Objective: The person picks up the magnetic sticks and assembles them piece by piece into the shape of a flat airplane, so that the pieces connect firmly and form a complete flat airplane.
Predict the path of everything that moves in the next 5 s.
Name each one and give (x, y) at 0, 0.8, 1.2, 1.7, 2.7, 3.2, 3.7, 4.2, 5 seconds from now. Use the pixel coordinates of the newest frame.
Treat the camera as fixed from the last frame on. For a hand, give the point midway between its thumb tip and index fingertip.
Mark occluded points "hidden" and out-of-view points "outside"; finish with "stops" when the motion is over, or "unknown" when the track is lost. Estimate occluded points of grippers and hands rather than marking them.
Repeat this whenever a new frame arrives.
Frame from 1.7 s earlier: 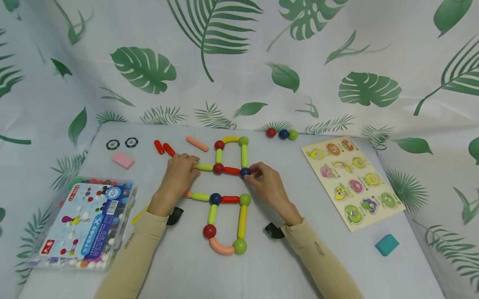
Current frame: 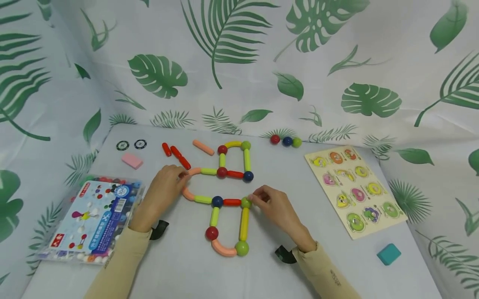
straight pink magnetic stick: (203, 147) (203, 147) (201, 147) (203, 139) (263, 183) (262, 183) (262, 183) (264, 185) (265, 185)
long yellow magnetic stick: (153, 212) (153, 212) (153, 212) (153, 212) (153, 212) (153, 212) (153, 212) (166, 201) (274, 209)
left hand: (199, 178) (200, 183) (201, 186) (204, 188) (212, 193) (207, 189) (176, 189) (176, 203) (280, 212)
right hand: (258, 197) (221, 144) (210, 144) (213, 141) (271, 185) (269, 185) (271, 184) (278, 180) (298, 177)

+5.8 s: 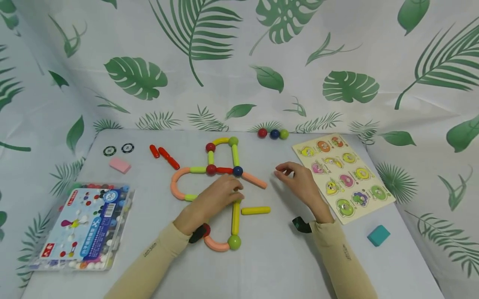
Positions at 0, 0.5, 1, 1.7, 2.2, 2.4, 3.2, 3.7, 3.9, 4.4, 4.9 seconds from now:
long yellow magnetic stick: (255, 210) (255, 210) (257, 206) (250, 193) (245, 192) stops
green magnetic ball: (284, 135) (284, 135) (284, 135) (284, 135) (284, 135) (284, 135) (284, 135) (285, 164) (279, 184) (272, 188) (271, 189)
left hand: (251, 195) (207, 195) (207, 199) (206, 199) (206, 199) (206, 199) (205, 199) (207, 199) (207, 199) (207, 200) (236, 191)
right hand: (283, 172) (270, 201) (268, 208) (264, 195) (272, 182) (284, 161) (290, 135) (292, 163) (287, 183) (279, 188) (275, 179)

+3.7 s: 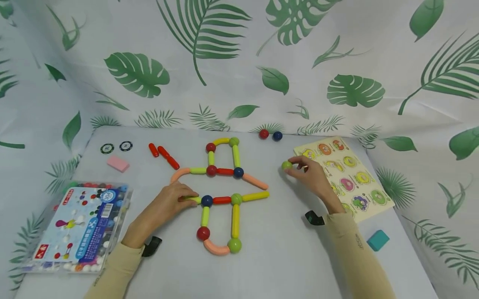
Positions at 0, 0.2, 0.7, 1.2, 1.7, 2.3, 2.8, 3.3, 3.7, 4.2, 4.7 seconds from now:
straight pink magnetic stick: (255, 181) (255, 181) (255, 181) (255, 181) (260, 185) (260, 184) (242, 183) stops
green magnetic ball: (287, 166) (281, 187) (273, 191) (273, 192) (273, 191) (273, 190) (270, 190) (262, 190) stops
magnetic stick airplane assembly: (219, 186) (219, 186) (219, 186) (219, 186) (219, 186) (219, 186) (215, 187) (208, 187) stops
left hand: (207, 201) (207, 201) (207, 202) (238, 193) (263, 180) (262, 180) (230, 184) (217, 201) (216, 203) (212, 198) (206, 199)
right hand: (294, 166) (289, 186) (281, 190) (277, 181) (284, 188) (283, 190) (280, 191) (272, 190) (270, 191) (243, 162) (188, 148)

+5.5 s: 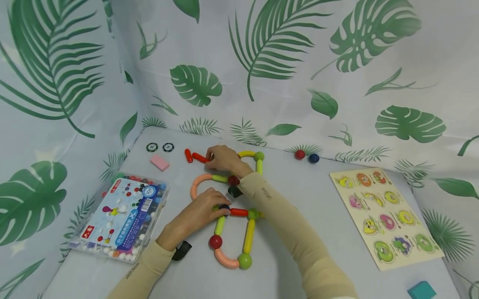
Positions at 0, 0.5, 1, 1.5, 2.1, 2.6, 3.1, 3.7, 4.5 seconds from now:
short red magnetic stick: (210, 160) (213, 159) (215, 157) (243, 159) (309, 202) (307, 217) (310, 225) stops
short red magnetic stick: (199, 158) (203, 160) (191, 169) (191, 169) (191, 169) (191, 169) (191, 169) (192, 167) (233, 182)
left hand: (238, 210) (239, 210) (239, 210) (241, 211) (247, 214) (247, 214) (225, 184) (202, 171) (245, 186)
right hand: (215, 163) (217, 165) (219, 163) (247, 163) (310, 205) (309, 219) (309, 219) (317, 211) (324, 207)

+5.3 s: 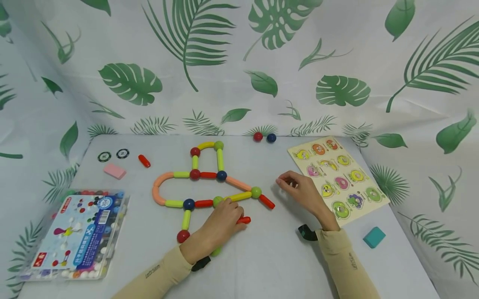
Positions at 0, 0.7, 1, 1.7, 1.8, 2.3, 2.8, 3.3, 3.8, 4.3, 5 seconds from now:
short red magnetic stick: (243, 220) (241, 221) (241, 221) (270, 189) (275, 186) (267, 186) stops
dark blue magnetic ball: (271, 138) (271, 138) (271, 138) (271, 138) (271, 138) (271, 138) (271, 138) (271, 138) (271, 138) (271, 138) (285, 160)
left hand: (252, 221) (209, 194) (211, 200) (214, 204) stops
right hand: (285, 182) (258, 206) (249, 221) (277, 192) (282, 189) (275, 188) (275, 189) (274, 185) (284, 146) (277, 137) (292, 157)

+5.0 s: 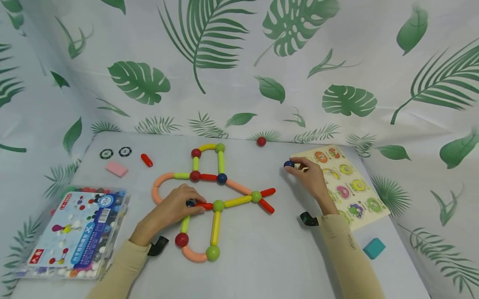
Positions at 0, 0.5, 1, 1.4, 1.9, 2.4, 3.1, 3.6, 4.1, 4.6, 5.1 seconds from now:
dark blue magnetic ball: (289, 165) (282, 189) stops
red magnetic ball: (261, 141) (261, 141) (261, 141) (261, 141) (261, 142) (261, 142) (290, 173) (284, 213) (279, 215) stops
left hand: (214, 208) (214, 208) (214, 207) (214, 207) (213, 207) (213, 207) (214, 208) (214, 208) (214, 208) (182, 172) (155, 156)
right hand: (295, 163) (289, 188) (287, 188) (285, 160) (271, 139) (269, 142) (298, 173) (292, 213) (286, 216) (288, 213) (292, 210)

